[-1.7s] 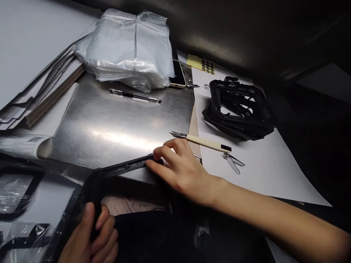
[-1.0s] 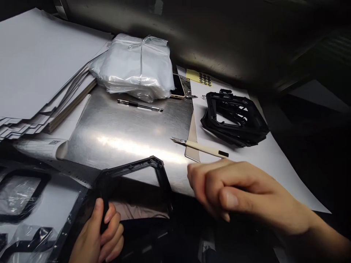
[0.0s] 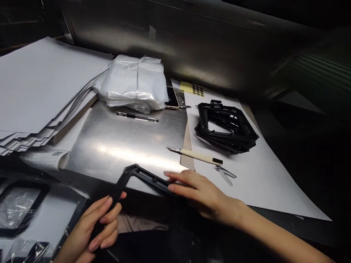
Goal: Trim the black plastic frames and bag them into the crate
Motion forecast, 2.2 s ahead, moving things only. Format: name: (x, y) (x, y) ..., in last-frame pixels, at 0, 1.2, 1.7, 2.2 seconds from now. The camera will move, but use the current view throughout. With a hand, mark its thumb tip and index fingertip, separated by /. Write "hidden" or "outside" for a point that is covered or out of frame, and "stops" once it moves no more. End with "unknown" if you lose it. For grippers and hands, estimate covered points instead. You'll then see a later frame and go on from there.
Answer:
cream-handled craft knife: (195, 156) (194, 161) (206, 174) (209, 175)
left hand: (113, 198)/(122, 200) (117, 203)/(124, 208) unknown
right hand: (188, 189)/(172, 183) (157, 174)/(154, 178) (164, 191)/(162, 196) (169, 183)/(157, 181)

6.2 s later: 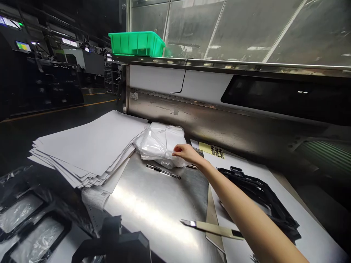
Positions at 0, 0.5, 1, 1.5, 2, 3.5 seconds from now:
black plastic frame: hidden hidden hidden (173, 188) (173, 188) (168, 179)
clear plastic bag: (163, 140) (169, 140) (163, 142) (167, 139) (174, 141) (189, 130)
right hand: (172, 150)/(174, 153) (176, 144)/(178, 148) (173, 144)/(175, 147) (171, 144)/(174, 147) (185, 126)/(182, 129) (217, 98)/(210, 106)

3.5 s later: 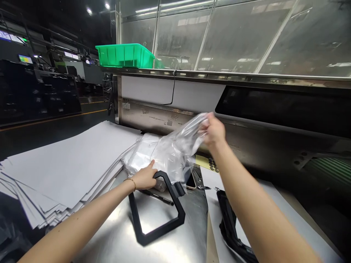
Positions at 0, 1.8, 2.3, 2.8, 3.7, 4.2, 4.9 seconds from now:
black plastic frame: (157, 207) hidden hidden outside outside outside outside
clear plastic bag: (180, 146) hidden hidden outside outside outside outside
clear plastic bag: (174, 162) (177, 219) stops

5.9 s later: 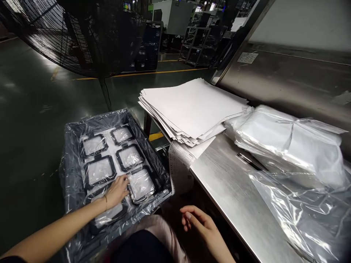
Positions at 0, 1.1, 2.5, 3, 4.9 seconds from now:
bagged black plastic frame: (107, 210) (108, 203) (112, 196) (112, 204) hidden
left hand: (127, 192)/(130, 183) (107, 177)/(107, 176) unknown
right hand: (184, 210)/(180, 211) (186, 216)/(181, 218) (182, 215)/(178, 218) (186, 220)/(181, 223) (142, 212)/(136, 206)

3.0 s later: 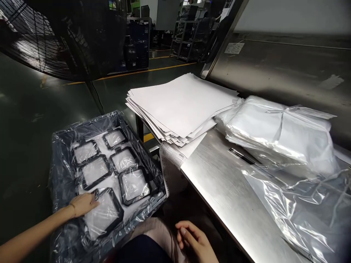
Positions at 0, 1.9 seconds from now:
left hand: (103, 194)/(97, 196) (119, 178)/(119, 165)
right hand: (179, 224)/(175, 227) (135, 220)/(129, 214)

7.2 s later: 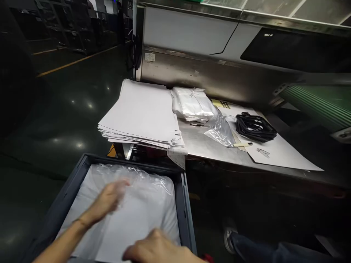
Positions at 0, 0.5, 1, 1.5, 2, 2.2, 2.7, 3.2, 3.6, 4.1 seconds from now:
large clear plastic liner: (132, 201) (126, 205) (130, 204) (130, 205) (134, 210) (138, 207) (140, 200) (139, 199) (136, 199) (137, 203)
left hand: (125, 191)/(132, 188) (125, 231)/(121, 232) (141, 209)/(147, 195) (136, 194)/(142, 193) (142, 211)/(140, 216) (135, 211)/(140, 218) (142, 208)/(143, 213) (124, 203)/(122, 210) (120, 199)/(122, 209) (142, 217)/(145, 221)
right hand: outside/(120, 259) (115, 216)/(111, 205) (141, 199)/(145, 187) (146, 198)/(148, 206) unknown

